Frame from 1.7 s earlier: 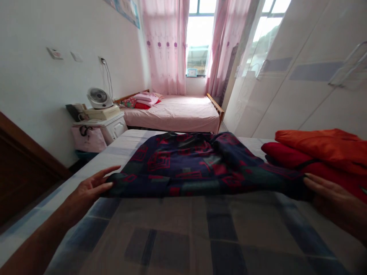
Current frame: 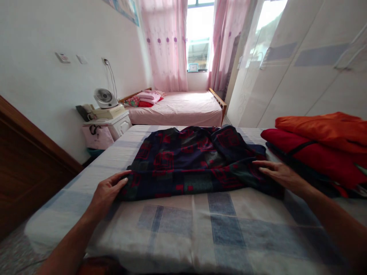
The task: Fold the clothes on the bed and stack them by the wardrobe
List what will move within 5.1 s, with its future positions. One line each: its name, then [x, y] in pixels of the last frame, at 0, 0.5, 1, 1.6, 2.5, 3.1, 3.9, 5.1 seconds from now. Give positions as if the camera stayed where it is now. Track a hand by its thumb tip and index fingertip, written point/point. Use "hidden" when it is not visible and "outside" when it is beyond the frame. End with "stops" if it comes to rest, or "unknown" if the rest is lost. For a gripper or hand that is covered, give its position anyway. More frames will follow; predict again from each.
dark navy shirt with red and green pattern: [195, 163] [197, 163] [196, 165] [203, 162] [197, 165] [200, 163] [200, 162] [196, 163]
left hand: [128, 179]/[130, 172] [147, 178]/[150, 170] [197, 155]/[200, 152] [227, 131]/[227, 128] [176, 164]/[171, 160] [179, 161]/[177, 163] [173, 180]/[172, 175] [185, 175]/[182, 164]
right hand: [258, 168]/[251, 163] [250, 152]/[249, 149] [238, 177]/[238, 180] [240, 178]/[238, 181] [239, 178]/[236, 182] [238, 179]/[235, 181] [251, 193]/[239, 181] unknown

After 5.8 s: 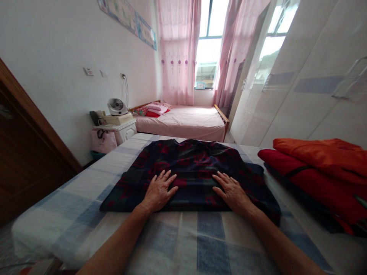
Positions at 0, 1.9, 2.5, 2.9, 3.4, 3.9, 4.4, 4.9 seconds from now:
dark navy shirt with red and green pattern: [191, 176] [186, 183] [185, 180] [184, 179] [186, 178] [186, 180] [188, 178] [191, 182]

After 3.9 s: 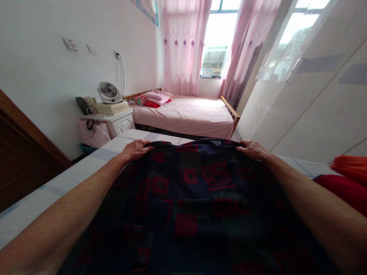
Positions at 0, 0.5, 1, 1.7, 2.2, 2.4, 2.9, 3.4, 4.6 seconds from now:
dark navy shirt with red and green pattern: [192, 205] [199, 215] [203, 226] [194, 218] [204, 250] [198, 237] [198, 238] [198, 233] [200, 234]
left hand: [153, 149]/[154, 146] [127, 161]/[134, 156] [110, 207]/[125, 200] [140, 153]/[144, 149] [138, 163]/[140, 158] [146, 171]/[147, 166] [139, 170]/[152, 165] [128, 158]/[136, 146] [128, 181]/[131, 168]
right hand: [236, 150]/[236, 148] [270, 159]/[266, 154] [282, 198]/[272, 186] [227, 149]/[217, 147] unknown

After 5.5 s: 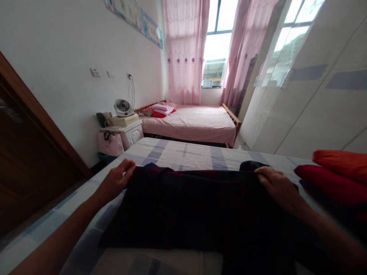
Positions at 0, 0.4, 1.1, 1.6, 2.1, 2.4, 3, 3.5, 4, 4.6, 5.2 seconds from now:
dark navy shirt with red and green pattern: [204, 210] [203, 211] [204, 208] [206, 204] [208, 200] [209, 200] [212, 227] [205, 223] [194, 209] [190, 203] [197, 200]
left hand: [137, 168]/[137, 167] [147, 160]/[147, 157] [155, 178]/[156, 173] [139, 237]/[158, 222] [127, 230]/[150, 220] [121, 221]/[143, 207] [96, 259]/[124, 245] [137, 178]/[135, 175] [135, 182]/[136, 182] unknown
right hand: [259, 175]/[254, 173] [241, 171]/[236, 167] [235, 137]/[233, 141] [258, 227]/[240, 205] [311, 240]/[285, 222] [307, 228]/[287, 214] outside [250, 182]/[241, 175] [207, 159]/[205, 159] [214, 149]/[212, 148] [240, 155]/[240, 160]

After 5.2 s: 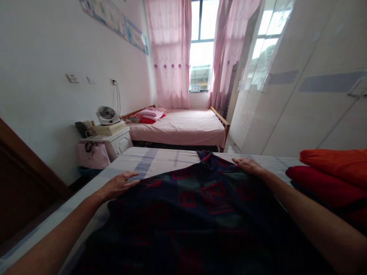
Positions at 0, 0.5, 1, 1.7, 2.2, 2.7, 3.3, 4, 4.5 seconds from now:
dark navy shirt with red and green pattern: [192, 215] [190, 220] [192, 226] [191, 228] [207, 254] [216, 274] outside [209, 265] [206, 263]
right hand: [233, 159]/[233, 165] [248, 171]/[245, 174] [245, 190]/[236, 182] [269, 160]/[268, 162] [271, 194]/[267, 194] [328, 244]/[320, 242] [290, 217]/[277, 208] [216, 200]/[214, 197] [243, 181]/[243, 179]

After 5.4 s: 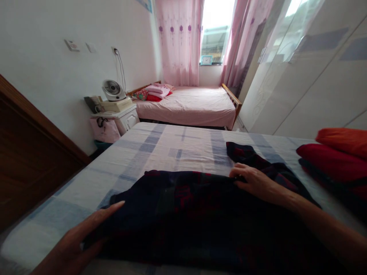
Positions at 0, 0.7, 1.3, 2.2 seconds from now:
dark navy shirt with red and green pattern: [209, 219] [207, 221] [209, 220] [220, 218]
left hand: [109, 234]/[118, 205] [115, 202]/[128, 201] [137, 196]/[147, 188] [122, 222]/[131, 210]
right hand: [237, 182]/[233, 182] [175, 174]/[170, 169] [179, 190]/[174, 177] [202, 194]/[193, 178]

